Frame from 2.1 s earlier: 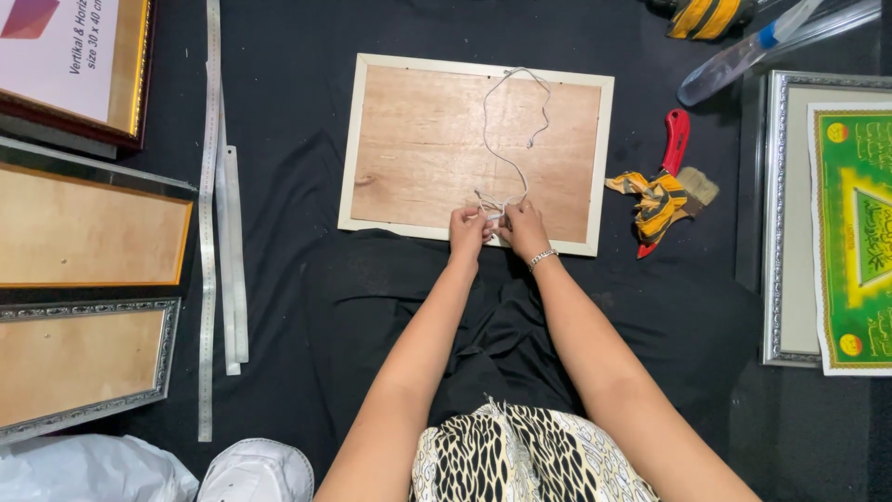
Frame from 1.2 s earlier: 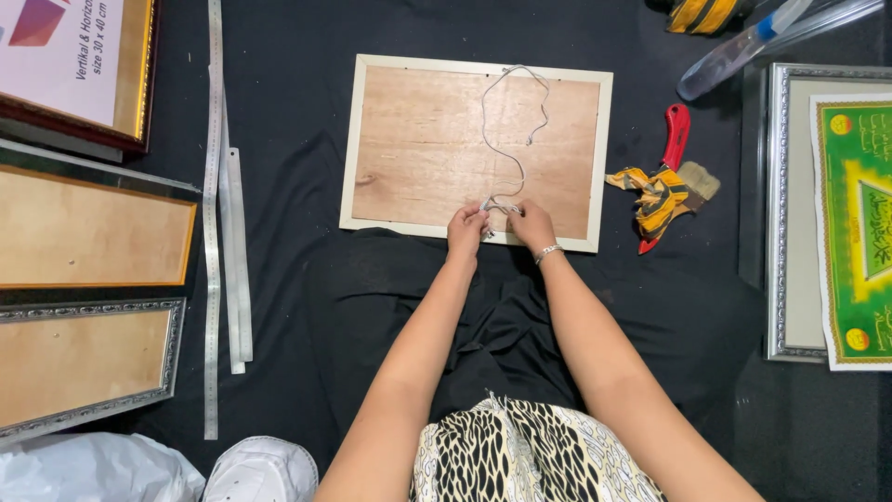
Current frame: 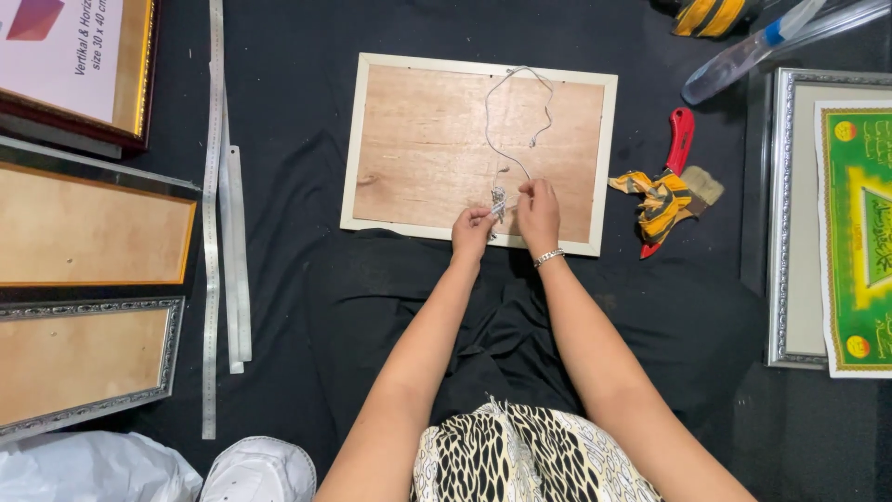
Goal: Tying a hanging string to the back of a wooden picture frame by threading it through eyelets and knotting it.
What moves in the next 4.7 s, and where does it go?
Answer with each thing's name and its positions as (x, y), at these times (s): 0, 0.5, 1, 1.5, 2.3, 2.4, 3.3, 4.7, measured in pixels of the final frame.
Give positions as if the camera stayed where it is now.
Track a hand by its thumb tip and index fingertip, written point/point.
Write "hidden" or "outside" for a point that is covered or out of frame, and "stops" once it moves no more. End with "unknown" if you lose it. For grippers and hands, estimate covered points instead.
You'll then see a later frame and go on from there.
thin grey-white string: (499, 204) (508, 197) (486, 195) (480, 199) (499, 211) (505, 210) (513, 205) (539, 173)
left hand: (494, 215)/(490, 211) (499, 214)/(491, 208) (502, 225)/(505, 227) (485, 215)/(479, 206) (504, 232)/(507, 227) (505, 226)/(504, 222) (500, 220)/(498, 219) (513, 221)/(513, 213)
right hand: (525, 196)/(521, 189) (510, 216)/(499, 196) (505, 234)/(487, 213) (507, 211)/(508, 206) (503, 198)/(495, 190) (527, 185)/(517, 172) (506, 222)/(507, 213) (545, 173)/(548, 166)

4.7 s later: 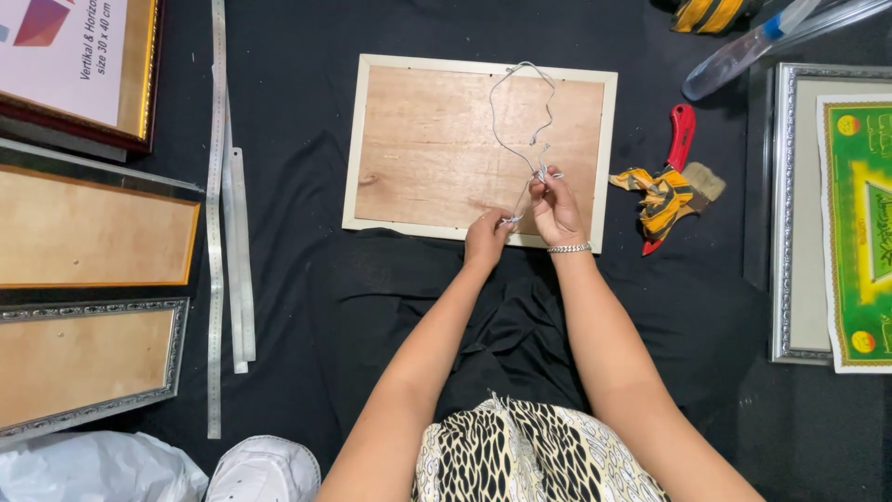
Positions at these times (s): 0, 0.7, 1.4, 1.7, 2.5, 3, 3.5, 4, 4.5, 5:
thin grey-white string: (538, 174) (510, 196) (508, 199) (507, 200) (505, 198) (511, 195) (499, 201) (511, 196) (518, 186) (504, 200)
left hand: (513, 222)/(513, 215) (496, 209)/(500, 211) (497, 211)/(501, 213) (495, 210)/(496, 211) (495, 220)/(496, 215) (512, 226)/(512, 217) (487, 212)/(483, 207) (496, 210)/(492, 205) (520, 226)/(517, 222) (495, 210)/(499, 207)
right hand: (544, 175)/(547, 168) (539, 205)/(537, 204) (500, 213)/(499, 207) (495, 210)/(499, 207) (505, 209)/(494, 186) (509, 224)/(504, 202) (507, 223)/(511, 219) (512, 195)/(517, 195) (516, 189)/(519, 180) (518, 204)/(516, 204)

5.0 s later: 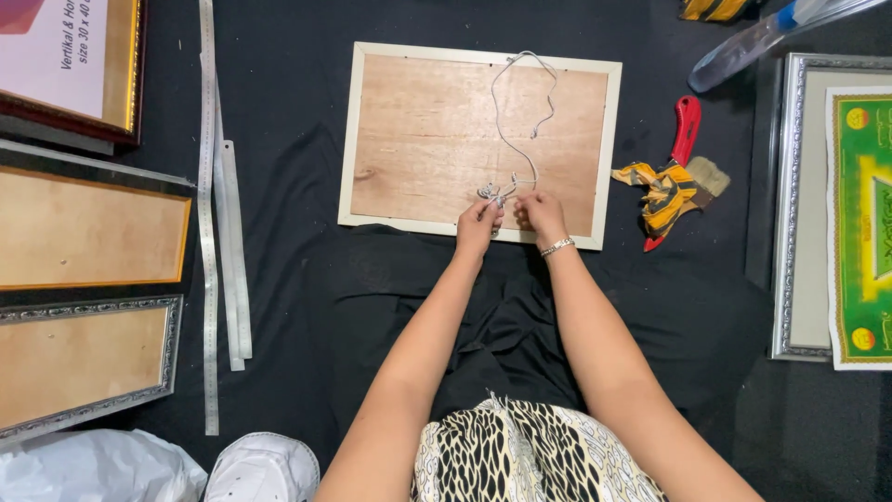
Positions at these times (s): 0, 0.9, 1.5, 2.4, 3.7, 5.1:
thin grey-white string: (505, 194) (506, 197) (522, 191) (522, 181) (499, 199) (508, 197)
left hand: (495, 204)/(499, 201) (485, 201)/(486, 196) (482, 201)/(474, 195) (514, 224)/(514, 218) (485, 210)/(482, 203) (476, 204)/(473, 199)
right hand: (519, 198)/(516, 197) (503, 205)/(502, 204) (535, 186)/(536, 197) (525, 179)/(522, 184) (504, 208)/(498, 188) (507, 200)/(499, 201)

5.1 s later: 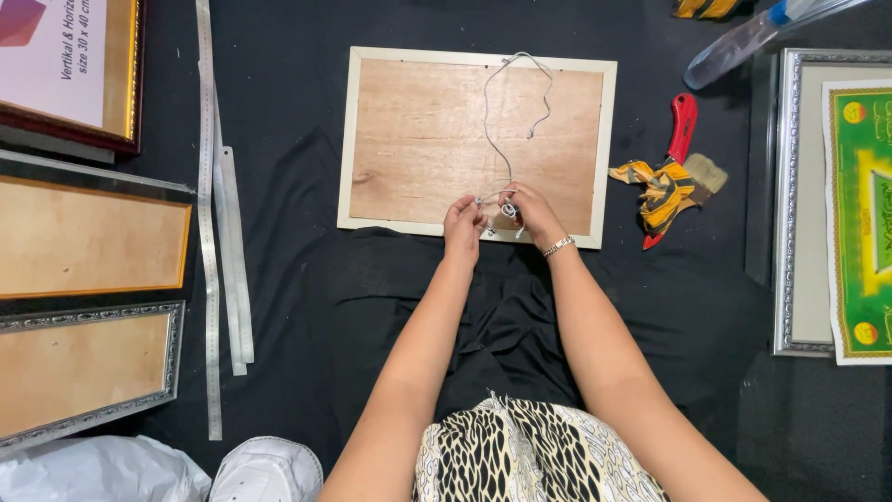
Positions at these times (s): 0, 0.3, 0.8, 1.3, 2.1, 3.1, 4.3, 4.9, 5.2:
left hand: (475, 203)/(472, 198) (500, 206)/(502, 201) (478, 205)/(481, 205) (484, 205)/(484, 200) (507, 220)/(507, 219) (501, 209)/(507, 210) (477, 193)/(480, 206) (493, 205)/(494, 201) (502, 216)/(501, 208)
right hand: (505, 198)/(497, 199) (523, 188)/(517, 189) (514, 198)/(508, 199) (503, 202)/(494, 203) (499, 180)/(490, 180) (505, 209)/(490, 176) (510, 206)/(515, 209) (557, 174)/(562, 169) (559, 175)/(563, 170)

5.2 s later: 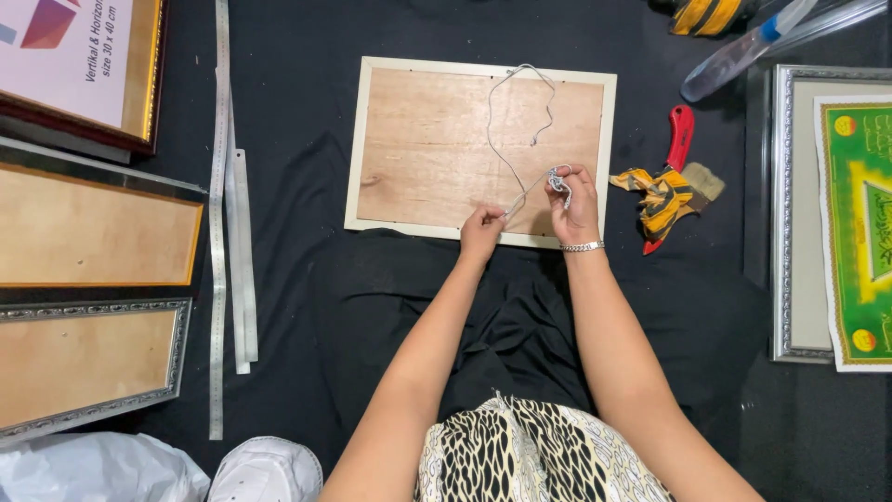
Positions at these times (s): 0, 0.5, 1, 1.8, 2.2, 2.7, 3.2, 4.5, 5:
thin grey-white string: (524, 195) (483, 203) (519, 201) (494, 206) (500, 202) (509, 195) (512, 195) (510, 192) (507, 205)
left hand: (504, 219)/(503, 212) (512, 225)/(507, 220) (515, 219)/(510, 208) (480, 211)/(463, 202) (490, 218)/(494, 212) (482, 209)/(483, 206) (474, 206)/(473, 205) (483, 211)/(481, 200) (478, 216)/(476, 207)
right hand: (559, 178)/(563, 172) (496, 187)/(496, 169) (525, 213)/(521, 209) (505, 224)/(495, 215) (506, 224)/(494, 200) (528, 195)/(528, 187) (687, 135)/(690, 124) (537, 192)/(536, 194) (565, 218)/(574, 184)

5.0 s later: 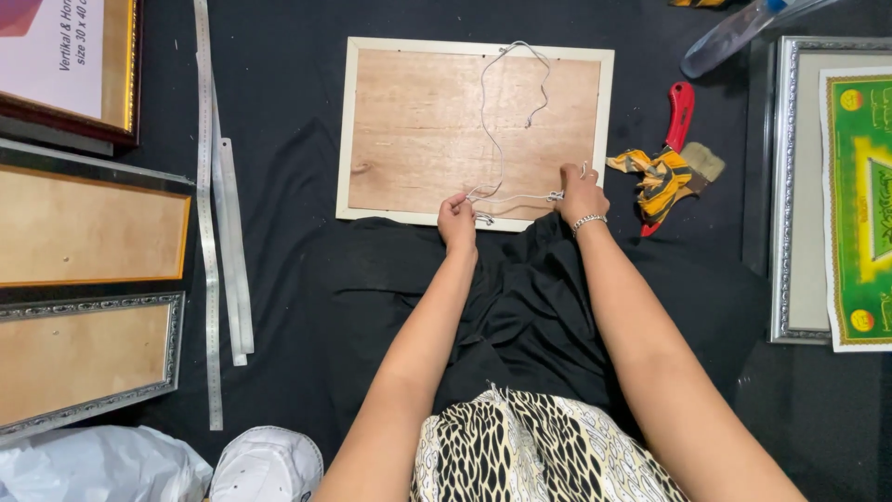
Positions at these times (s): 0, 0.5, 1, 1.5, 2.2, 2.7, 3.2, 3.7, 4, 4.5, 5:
thin grey-white string: (498, 192) (498, 188) (517, 179) (508, 200) (491, 193) (498, 208) (497, 205) (502, 193) (487, 175) (482, 172) (494, 178)
left hand: (468, 204)/(466, 194) (474, 198)/(469, 192) (519, 231)/(519, 222) (507, 207)/(505, 197) (488, 202)/(468, 192) (496, 210)/(500, 219) (494, 197)/(500, 205) (486, 186)/(496, 184) (458, 186)/(457, 188) (523, 189)/(515, 169) (494, 180)/(492, 170)
right hand: (556, 204)/(564, 169) (537, 186)/(532, 186) (512, 179)/(508, 159) (519, 203)/(510, 195) (513, 216)/(493, 195) (504, 218)/(492, 187) (504, 221)/(491, 195) (518, 178)/(517, 183) (614, 134)/(603, 134) (562, 173)/(553, 181) (557, 177)/(552, 189)

